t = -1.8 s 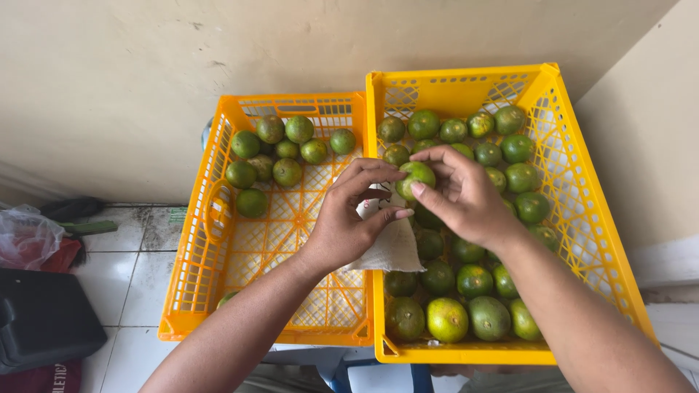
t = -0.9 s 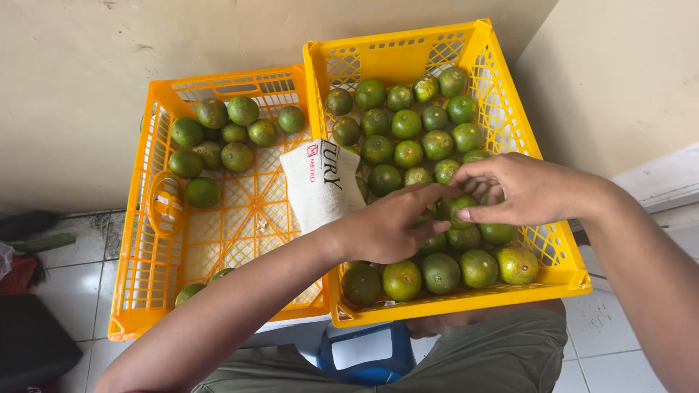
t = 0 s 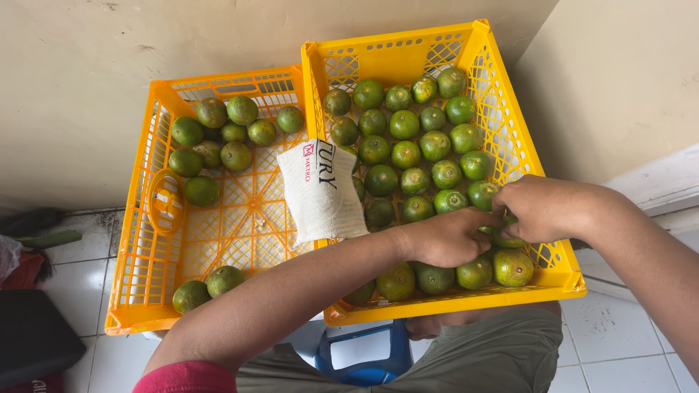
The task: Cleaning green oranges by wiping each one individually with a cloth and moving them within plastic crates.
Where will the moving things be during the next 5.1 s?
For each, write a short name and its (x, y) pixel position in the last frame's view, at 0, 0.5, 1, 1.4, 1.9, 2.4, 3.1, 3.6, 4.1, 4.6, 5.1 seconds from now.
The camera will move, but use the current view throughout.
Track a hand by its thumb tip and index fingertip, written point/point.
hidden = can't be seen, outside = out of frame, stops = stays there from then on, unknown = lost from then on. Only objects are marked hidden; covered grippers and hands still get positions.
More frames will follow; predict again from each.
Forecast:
green orange: (503, 231) (506, 233) (487, 225) stops
white cloth with printed lettering: (322, 191) (322, 191) (322, 191) (277, 195) (285, 188) (282, 170) (304, 129) (265, 130) (278, 144) (280, 134) (286, 140)
green orange: (185, 163) (185, 163) (185, 163) (185, 163) (183, 185) (193, 170) (262, 147) (278, 123) (278, 130) (282, 124) (291, 129)
left hand: (486, 242)/(512, 236) (488, 246)/(510, 237) (440, 207)/(460, 181) (226, 165)/(216, 152) (212, 199)/(209, 181) (210, 205)/(208, 181) (249, 114)/(264, 139) (266, 129)/(287, 113) (272, 131)/(285, 113) (274, 129)/(288, 118) (295, 134)/(300, 123)
right hand: (507, 237)/(501, 222) (508, 236)/(507, 227) (464, 204)/(460, 185) (287, 218)/(276, 176) (279, 252)/(272, 166) (304, 215)/(289, 148) (309, 123)/(297, 88) (300, 135)/(292, 92) (311, 128)/(302, 105) (283, 136)/(286, 90) (295, 128)/(291, 96)

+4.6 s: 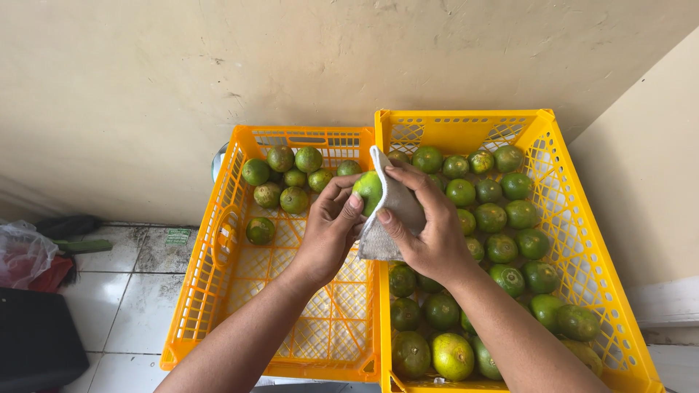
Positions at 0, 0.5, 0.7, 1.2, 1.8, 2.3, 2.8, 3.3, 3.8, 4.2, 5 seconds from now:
white cloth with printed lettering: (391, 213) (392, 220) (392, 225) (398, 218) (391, 232) (392, 228) (384, 230) (392, 224) (392, 224) (398, 237) (392, 236)
green orange: (371, 193) (380, 199) (380, 194) (388, 185) (380, 200) (381, 191) (366, 201) (374, 192) (376, 189) (386, 201) (389, 197)
left hand: (357, 194)/(367, 183) (378, 202)/(378, 189) (377, 211)/(367, 171) (375, 214)/(375, 163) (369, 198)/(371, 182) (367, 199)/(369, 172) (347, 186)/(360, 182) (368, 204)/(366, 168) (366, 201)/(370, 171) (379, 211)/(389, 178) (373, 208)/(383, 176)
right hand: (379, 208)/(385, 166) (394, 204)/(386, 171) (406, 192)/(387, 170) (409, 188)/(407, 156) (403, 198)/(385, 174) (402, 196)/(397, 168) (369, 223)/(379, 178) (377, 209)/(392, 166) (380, 205)/(395, 165) (412, 187)/(385, 174) (406, 193)/(393, 175)

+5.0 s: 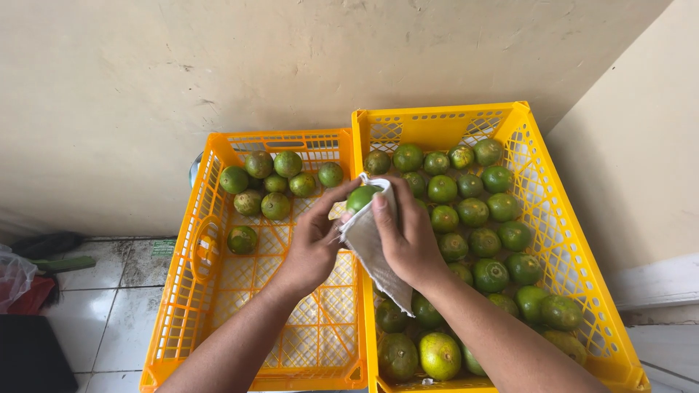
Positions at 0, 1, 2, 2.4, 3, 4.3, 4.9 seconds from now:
white cloth with printed lettering: (371, 240) (376, 242) (367, 243) (353, 249) (355, 246) (368, 242) (354, 234)
green orange: (365, 201) (368, 209) (364, 204) (350, 211) (342, 219) (352, 204) (345, 202)
left hand: (351, 212)/(359, 179) (350, 232)/(371, 184) (347, 208)/(351, 185) (328, 192)/(348, 187) (334, 188)/(345, 203) (354, 216)/(347, 181) (345, 205)/(349, 188)
right hand: (380, 197)/(368, 178) (390, 195)/(369, 186) (376, 203)/(366, 174) (351, 224)/(356, 180) (335, 245)/(343, 191) (378, 201)/(364, 173) (350, 217)/(349, 171)

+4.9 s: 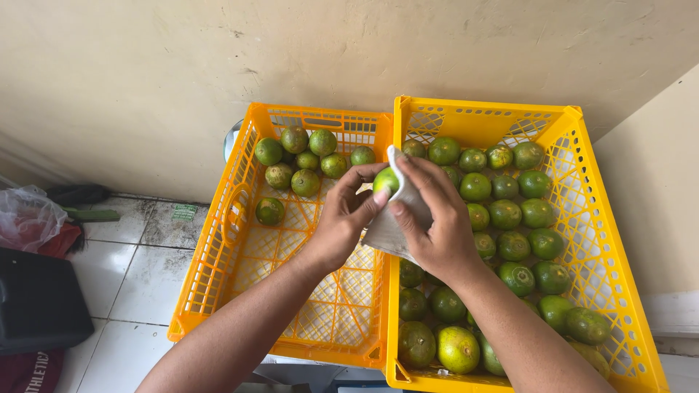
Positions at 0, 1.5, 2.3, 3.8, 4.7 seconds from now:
green orange: (387, 184) (390, 183) (372, 202) (389, 186) (395, 175)
left hand: (385, 188)/(390, 171) (376, 183)/(387, 160) (377, 174)/(376, 183) (382, 199)/(388, 158) (386, 193)/(389, 150)
right hand: (393, 199)/(397, 153) (400, 196)/(402, 150) (373, 228)/(383, 171) (404, 201)/(408, 158) (408, 201)/(425, 151)

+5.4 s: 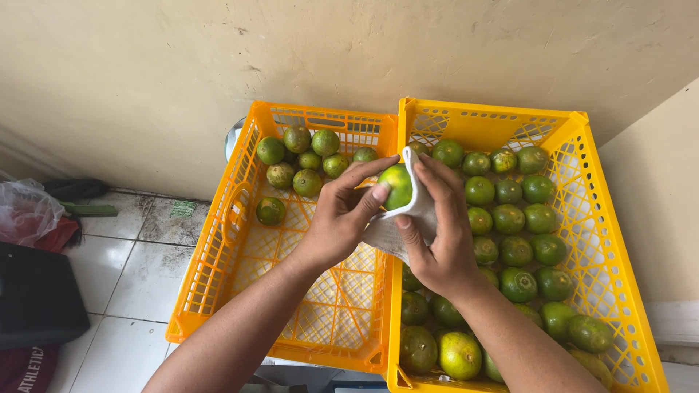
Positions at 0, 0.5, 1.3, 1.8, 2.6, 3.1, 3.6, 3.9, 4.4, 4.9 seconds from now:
white cloth with printed lettering: (402, 218) (393, 239) (405, 231) (405, 234) (400, 232) (410, 239) (406, 233) (401, 235) (403, 229) (396, 225)
green orange: (395, 187) (384, 206) (395, 191) (404, 193) (394, 198) (411, 191) (407, 195) (401, 192) (400, 195) (391, 192)
left hand: (384, 182)/(395, 155) (384, 182)/(378, 174) (386, 181)/(391, 165) (392, 197)/(397, 174) (375, 174)/(390, 178) (390, 196)/(401, 167) (400, 209)/(411, 169) (378, 183)/(387, 172) (394, 204)/(403, 162) (380, 180)/(391, 171)
right hand: (401, 213)/(418, 160) (385, 226)/(398, 174) (403, 216)/(415, 165) (417, 210)/(422, 164) (397, 222)/(414, 169) (430, 201)/(420, 164) (419, 211)/(424, 159) (402, 223)/(429, 173) (416, 206)/(416, 161) (392, 215)/(405, 165)

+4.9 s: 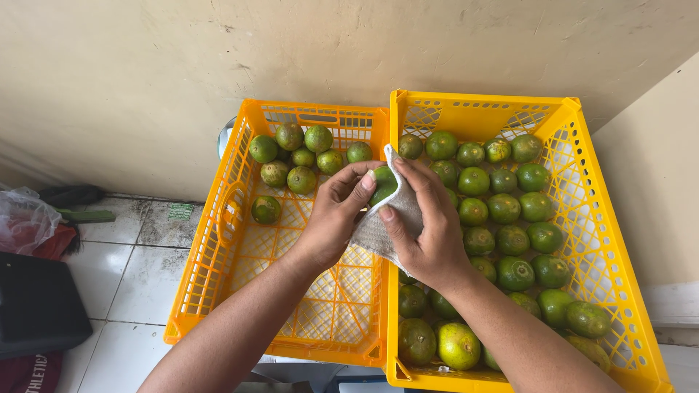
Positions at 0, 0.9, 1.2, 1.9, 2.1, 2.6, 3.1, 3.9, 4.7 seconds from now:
white cloth with printed lettering: (389, 218) (398, 221) (391, 216) (394, 215) (397, 214) (409, 218) (394, 217) (398, 220) (388, 227)
left hand: (372, 174)/(384, 165) (375, 182)/(393, 154) (357, 172)/(369, 164) (361, 170)/(384, 152) (356, 167)/(389, 152) (391, 197)/(395, 155) (372, 175)/(378, 171) (371, 177)/(385, 161) (366, 169)/(370, 192)
right hand: (384, 208)/(395, 158) (414, 194)/(406, 148) (397, 200)/(399, 152) (391, 204)/(396, 164) (401, 198)/(398, 169) (424, 189)/(407, 178) (389, 205)/(402, 154) (405, 205)/(416, 160) (382, 215)/(394, 161)

